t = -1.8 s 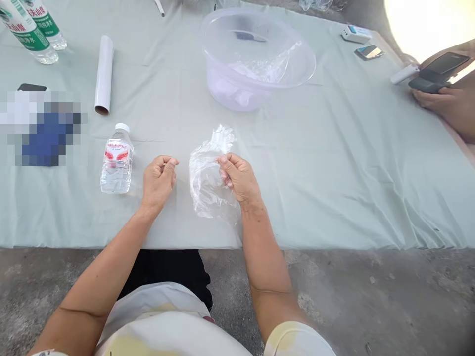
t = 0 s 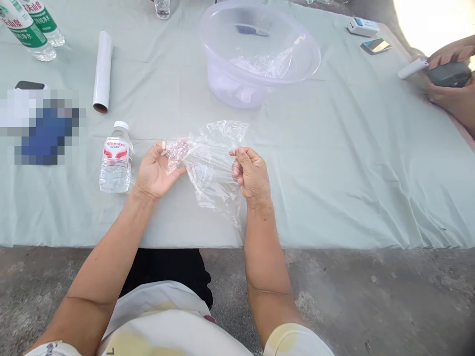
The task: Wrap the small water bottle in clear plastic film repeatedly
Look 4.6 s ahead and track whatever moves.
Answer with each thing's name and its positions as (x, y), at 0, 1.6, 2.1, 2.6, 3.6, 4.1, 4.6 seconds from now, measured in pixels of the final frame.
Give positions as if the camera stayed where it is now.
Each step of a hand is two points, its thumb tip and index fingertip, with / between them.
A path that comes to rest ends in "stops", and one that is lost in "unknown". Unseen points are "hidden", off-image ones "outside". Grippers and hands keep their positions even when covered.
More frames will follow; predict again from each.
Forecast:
clear plastic film sheet: (213, 166) (233, 169) (170, 193) (178, 194) (191, 180) (166, 197) (153, 183)
left hand: (167, 139)/(166, 151) (219, 167)/(208, 172) (124, 209)/(119, 216) (155, 183)/(173, 173) (191, 194)/(186, 166) (191, 197)/(190, 173) (190, 197)/(196, 180)

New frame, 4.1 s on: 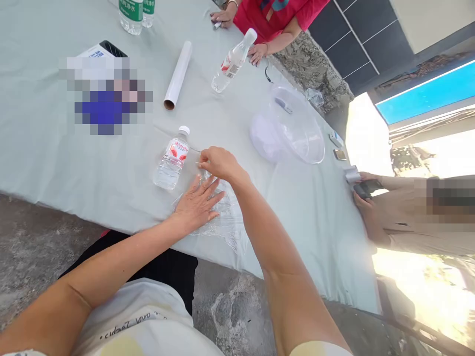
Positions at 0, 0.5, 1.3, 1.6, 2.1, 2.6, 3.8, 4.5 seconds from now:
clear plastic film sheet: (219, 210) (213, 194) (206, 192) (206, 192) (206, 192) (201, 184) (198, 193) (196, 199)
small red-label water bottle: (172, 159) (172, 159) (187, 155) (239, 186) (223, 187) (224, 186) (225, 186) (218, 175)
left hand: (217, 212)/(223, 191) (216, 212)/(226, 199) (213, 208)/(215, 183) (204, 206)/(204, 178) (197, 194)/(197, 168) (167, 147)/(159, 129) (227, 141)/(224, 148) (209, 138)/(209, 144)
right hand: (198, 165)/(200, 166) (200, 144)/(208, 144) (186, 148)/(197, 130) (237, 182)/(247, 168) (236, 184)/(243, 176) (234, 212)/(233, 216) (220, 219)/(207, 213) (235, 183)/(225, 176)

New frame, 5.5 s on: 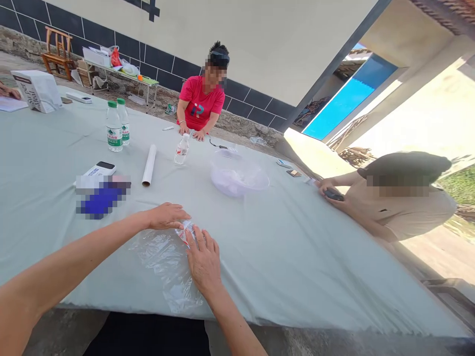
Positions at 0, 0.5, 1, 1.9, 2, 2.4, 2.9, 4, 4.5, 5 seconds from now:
clear plastic film sheet: (172, 259) (176, 268) (184, 245) (165, 276) (153, 284) (169, 270) (191, 224) (201, 160) hidden hidden
small red-label water bottle: (187, 232) (185, 243) (187, 230) (163, 275) (152, 285) (169, 270) (191, 227) (202, 161) (203, 137) (203, 137)
left hand: (186, 228)/(192, 222) (172, 241)/(182, 230) (173, 232)/(184, 223) (152, 265)/(163, 249) (139, 281)/(156, 254) (157, 233)/(156, 227) (177, 197)/(172, 204) (180, 210)/(177, 197) (177, 211)/(175, 198) (174, 209)/(171, 196)
right hand: (192, 248)/(186, 232) (188, 248)/(192, 231) (193, 244)/(194, 227) (164, 288)/(171, 261) (152, 315)/(162, 270) (169, 316)/(181, 271) (203, 236)/(201, 221) (191, 168)/(199, 163) (187, 152)/(189, 138) (177, 147)/(177, 146)

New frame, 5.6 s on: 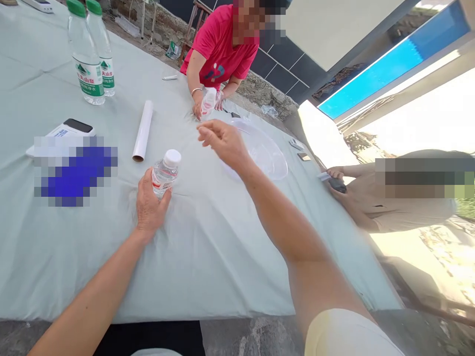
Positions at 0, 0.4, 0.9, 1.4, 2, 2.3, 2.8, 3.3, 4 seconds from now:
clear plastic film sheet: hidden hidden (242, 210) (206, 235) (216, 242) (214, 236) (206, 236) (202, 237) (176, 255)
left hand: (169, 189)/(152, 167) (170, 190)/(145, 165) (199, 208)/(207, 207) (201, 218)/(194, 215) (212, 231)/(203, 213) (201, 224)/(194, 223) (170, 218)/(170, 218) (176, 241)/(179, 234) (190, 259)/(200, 262)

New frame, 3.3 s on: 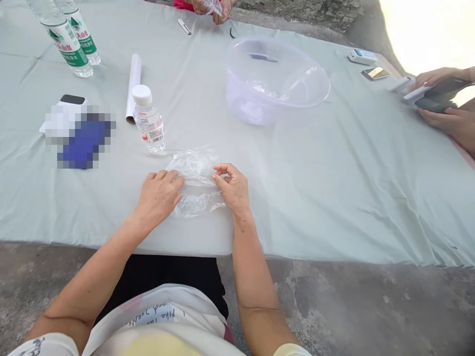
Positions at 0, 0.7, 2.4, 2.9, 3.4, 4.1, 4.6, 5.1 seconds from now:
small red-label water bottle: (149, 122) (149, 122) hidden (197, 179) (196, 182) (195, 180) (188, 181) (168, 182)
clear plastic film sheet: (195, 182) (162, 195) (154, 190) (143, 190) (143, 190) (142, 187) (133, 186) (126, 193)
left hand: (177, 192)/(180, 186) (182, 201)/(195, 205) (197, 211)/(183, 171) (197, 211)/(179, 163) (195, 211)/(184, 166) (192, 209)/(182, 167) (179, 200)/(169, 163) (147, 159)/(152, 154)

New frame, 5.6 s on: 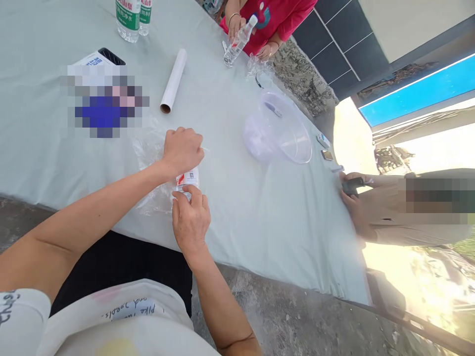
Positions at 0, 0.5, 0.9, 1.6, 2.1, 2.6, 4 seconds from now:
small red-label water bottle: (187, 181) (177, 181) (172, 178) (175, 176) (171, 169) (166, 174) (182, 178)
clear plastic film sheet: (162, 176) (160, 179) (153, 173) (155, 181) (174, 168) (163, 175) (183, 175)
left hand: (196, 152)/(196, 156) (168, 150)/(168, 156) (154, 157)/(155, 142) (134, 197)/(143, 186) (175, 200)/(183, 191) (112, 150)/(114, 146) (189, 207)/(186, 189)
right hand: (180, 199)/(172, 196) (191, 190)/(198, 176) (170, 192)/(176, 172) (172, 194)/(177, 173) (165, 194)/(169, 176) (163, 199)/(163, 176) (184, 152)/(178, 150)

